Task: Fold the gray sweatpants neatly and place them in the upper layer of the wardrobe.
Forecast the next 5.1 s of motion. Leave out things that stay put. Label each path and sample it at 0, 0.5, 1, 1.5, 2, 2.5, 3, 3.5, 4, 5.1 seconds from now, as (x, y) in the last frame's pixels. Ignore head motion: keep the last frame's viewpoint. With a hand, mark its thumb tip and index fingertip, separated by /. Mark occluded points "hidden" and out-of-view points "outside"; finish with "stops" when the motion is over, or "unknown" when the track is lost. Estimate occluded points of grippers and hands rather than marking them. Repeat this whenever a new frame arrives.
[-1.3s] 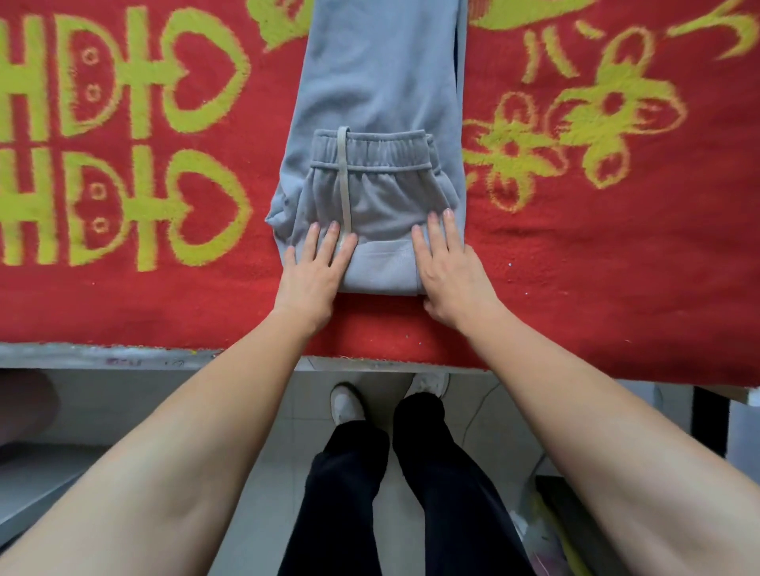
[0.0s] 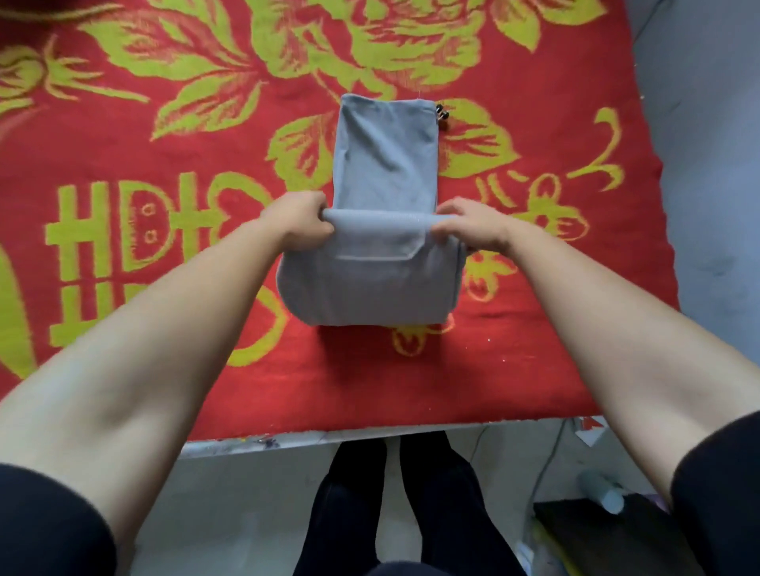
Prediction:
gray sweatpants: (378, 232) (383, 215) (387, 211) (383, 216) (381, 229) (378, 225) (378, 249) (379, 252) (381, 270) hidden
left hand: (320, 221)/(320, 218) (365, 239)/(351, 210) (374, 245)/(357, 214) (373, 251)/(358, 221) (368, 112)/(362, 116) (334, 179)/(335, 163) (351, 226)/(340, 233) (359, 229)/(360, 185) (349, 246)/(357, 209) unknown
right hand: (429, 231)/(434, 233) (397, 239)/(408, 206) (398, 248)/(413, 214) (400, 248)/(414, 215) (406, 109)/(422, 123) (429, 169)/(426, 153) (411, 230)/(424, 242) (408, 229)/(406, 172) (414, 244)/(400, 214) unknown

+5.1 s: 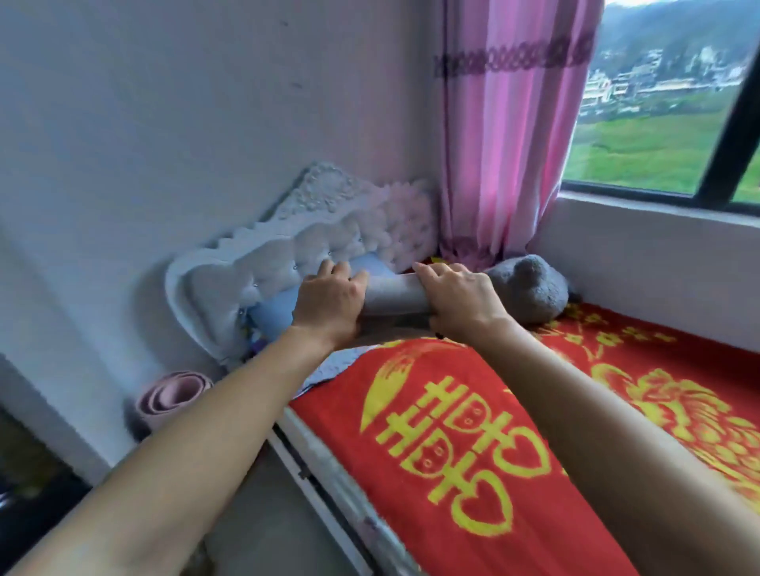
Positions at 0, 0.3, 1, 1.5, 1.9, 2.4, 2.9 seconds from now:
gray sweatpants: (392, 306) (57, 336) outside outside outside outside outside
left hand: (352, 312)/(361, 277) outside outside unknown
right hand: (431, 317)/(420, 266) (115, 328)/(80, 265) outside outside outside outside outside

